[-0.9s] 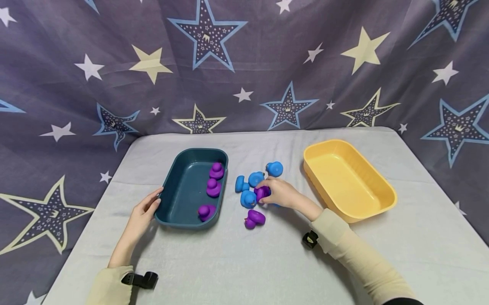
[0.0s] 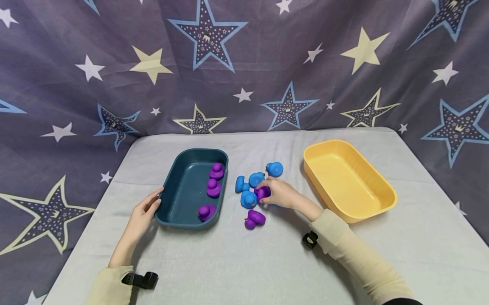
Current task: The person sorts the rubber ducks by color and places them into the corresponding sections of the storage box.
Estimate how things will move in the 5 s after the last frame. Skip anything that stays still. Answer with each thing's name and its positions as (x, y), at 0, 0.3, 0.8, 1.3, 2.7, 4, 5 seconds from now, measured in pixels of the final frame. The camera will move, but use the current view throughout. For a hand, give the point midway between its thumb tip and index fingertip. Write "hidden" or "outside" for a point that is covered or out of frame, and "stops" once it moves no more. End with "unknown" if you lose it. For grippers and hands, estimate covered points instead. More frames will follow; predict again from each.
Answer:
purple rubber duck: (263, 193) (263, 193) (262, 191) (258, 187) (239, 179) (216, 175) (206, 172)
right hand: (254, 195) (253, 194) (252, 192) (249, 189) (230, 181) (207, 176) (198, 173)

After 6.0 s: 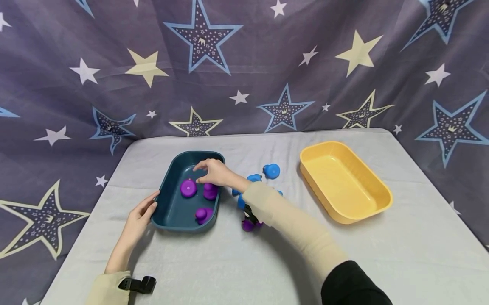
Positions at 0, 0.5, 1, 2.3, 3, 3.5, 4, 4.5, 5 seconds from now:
right hand: (191, 176) (195, 176) (205, 180) (231, 201) (241, 213) (244, 217) stops

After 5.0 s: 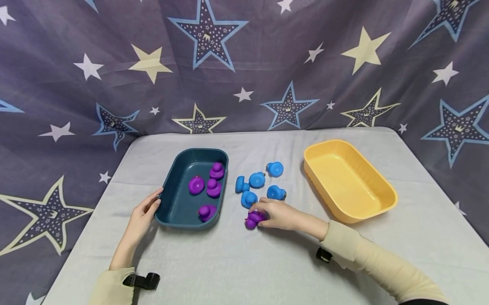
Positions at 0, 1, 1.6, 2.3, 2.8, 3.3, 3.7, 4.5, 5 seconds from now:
purple rubber duck: (255, 219) (255, 218) (253, 216) (249, 211) (243, 205) (234, 200) (227, 197) (203, 193) (194, 195)
right hand: (249, 219) (251, 214) (248, 211) (244, 206) (238, 200) (230, 195) (223, 193) (199, 188) (190, 190)

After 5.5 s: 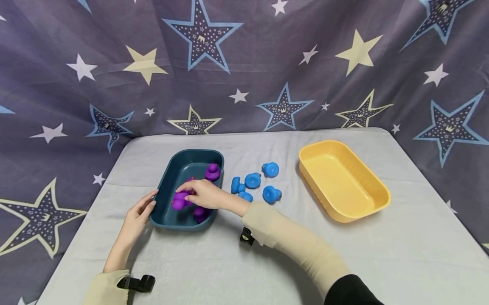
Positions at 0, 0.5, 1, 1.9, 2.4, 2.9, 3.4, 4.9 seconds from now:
purple rubber duck: (180, 200) (179, 203) (179, 219) stops
left hand: (152, 195) (152, 195) (153, 195) (153, 194) (149, 190) (156, 183) (181, 179) (247, 196)
right hand: (177, 194) (175, 197) (177, 197) (189, 192) (207, 189) (232, 185) (264, 176) (358, 166)

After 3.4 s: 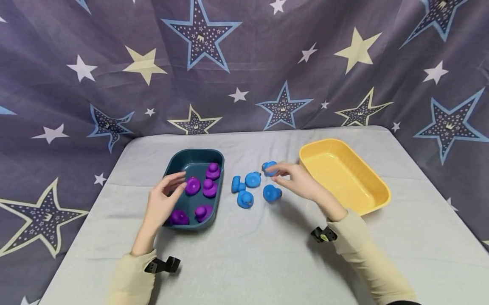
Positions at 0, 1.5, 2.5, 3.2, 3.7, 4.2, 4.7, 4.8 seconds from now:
blue rubber duck: (245, 199) (245, 199) (245, 200) (245, 200) (252, 199) (264, 193) (277, 186) (281, 186)
left hand: (181, 179) (246, 195) (247, 199) (245, 199) (253, 198) (263, 192) (276, 185) (279, 184)
right hand: (264, 174) (357, 164) (368, 175) stops

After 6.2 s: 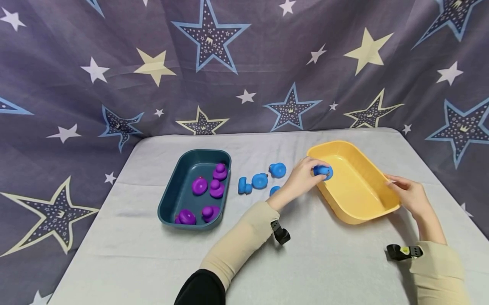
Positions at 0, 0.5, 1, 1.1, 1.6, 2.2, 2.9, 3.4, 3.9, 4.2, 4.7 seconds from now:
left hand: (322, 170) (324, 166) (324, 167) (323, 167) (312, 173) (298, 179) (284, 186) (279, 191) stops

